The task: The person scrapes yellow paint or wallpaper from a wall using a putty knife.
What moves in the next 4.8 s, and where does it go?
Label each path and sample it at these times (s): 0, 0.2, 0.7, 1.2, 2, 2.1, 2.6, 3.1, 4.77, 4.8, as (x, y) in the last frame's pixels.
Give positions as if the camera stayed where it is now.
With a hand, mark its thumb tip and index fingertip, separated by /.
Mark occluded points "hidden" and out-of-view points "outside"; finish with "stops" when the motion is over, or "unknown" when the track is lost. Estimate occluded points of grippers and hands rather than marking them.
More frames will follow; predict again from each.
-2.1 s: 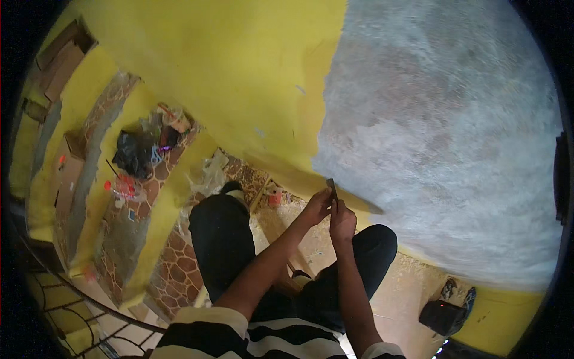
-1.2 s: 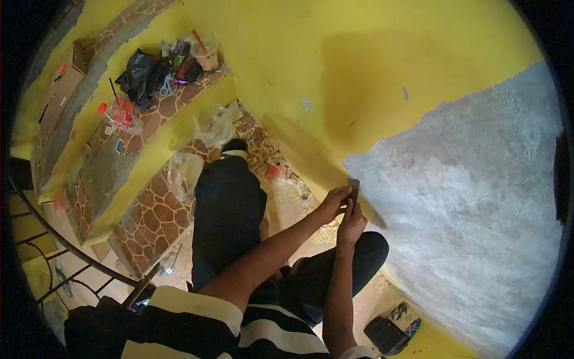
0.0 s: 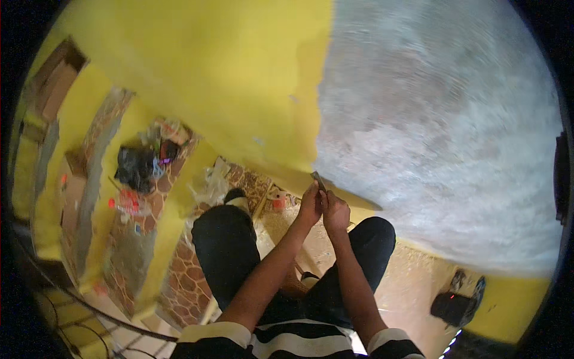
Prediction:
putty knife: (321, 187) (338, 194) (321, 190) (329, 192) (325, 189) (327, 190) (327, 192) (313, 182) (324, 190) (325, 190)
left hand: (314, 183)/(322, 184) (332, 191)/(339, 193) (314, 186)/(323, 187) (322, 188)/(327, 195) (318, 186)/(327, 194) (318, 186)/(327, 194) (322, 188)/(329, 193) (306, 180)/(317, 185) (319, 187)/(326, 189) (318, 186)/(325, 187)
right hand: (325, 193)/(330, 200) (341, 202)/(344, 205) (327, 201)/(330, 198) (333, 202)/(337, 206) (332, 200)/(335, 203) (333, 202)/(336, 205) (333, 203)/(336, 207) (317, 194)/(321, 196) (327, 199)/(331, 202) (326, 199)/(330, 202)

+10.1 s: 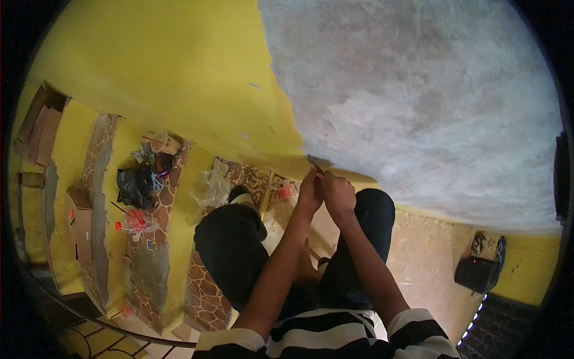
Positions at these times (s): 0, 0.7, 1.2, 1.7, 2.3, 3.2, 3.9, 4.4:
putty knife: (318, 170) (329, 182) (323, 169) (320, 172) (312, 169) (317, 167) (313, 168) (315, 175)
left hand: (313, 169)/(321, 167) (319, 176)/(334, 182) (318, 161)/(332, 165) (310, 163)/(326, 163) (304, 160)/(318, 160) (312, 157)/(324, 156) (307, 157)/(321, 155) (305, 161)/(321, 159)
right hand: (321, 177)/(327, 178) (335, 202)/(338, 181) (330, 183)/(327, 167) (326, 187)/(321, 166) (321, 184)/(316, 163) (326, 185)/(320, 163) (320, 182)/(316, 163) (320, 186)/(316, 165)

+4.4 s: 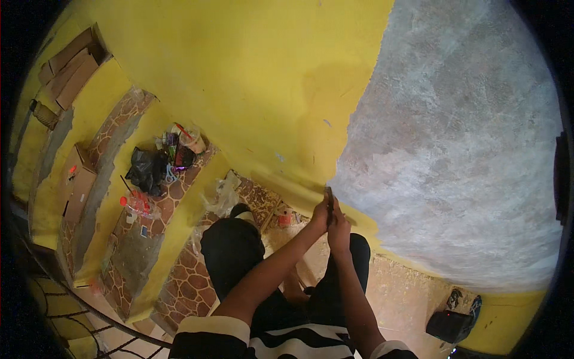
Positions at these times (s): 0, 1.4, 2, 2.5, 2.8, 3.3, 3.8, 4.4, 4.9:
putty knife: (330, 204) (330, 195) (329, 194) (326, 192) (331, 192) (320, 194) (320, 190) (326, 192) (324, 196)

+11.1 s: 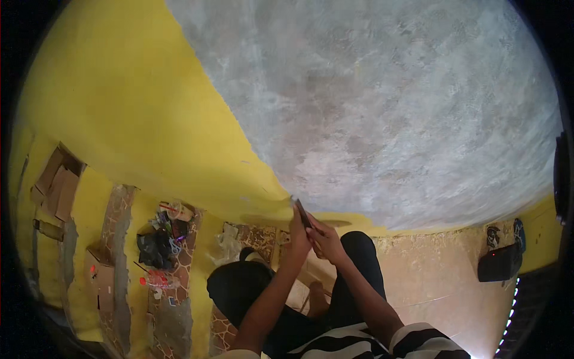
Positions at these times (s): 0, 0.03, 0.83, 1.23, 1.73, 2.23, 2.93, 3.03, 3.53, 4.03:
putty knife: (304, 218) (306, 220) (326, 228) (324, 228) (327, 231) (350, 231) (362, 227) (363, 228) (357, 230) (363, 229)
left hand: (293, 208)/(305, 217) (293, 210)/(306, 218) (312, 216)/(293, 200) (311, 214)/(302, 195) (308, 213)/(295, 197) (342, 219)/(343, 220) (360, 222)/(363, 227) (359, 221)/(364, 226) (356, 220)/(364, 226) (362, 220)/(364, 231)
right hand: (310, 229)/(307, 214) (311, 231)/(307, 215) (330, 242)/(329, 224) (328, 242)/(327, 224) (331, 242)/(330, 226) (352, 245)/(353, 230) (367, 238)/(365, 228) (369, 235)/(367, 229) (363, 224)/(360, 229) (367, 228)/(365, 235)

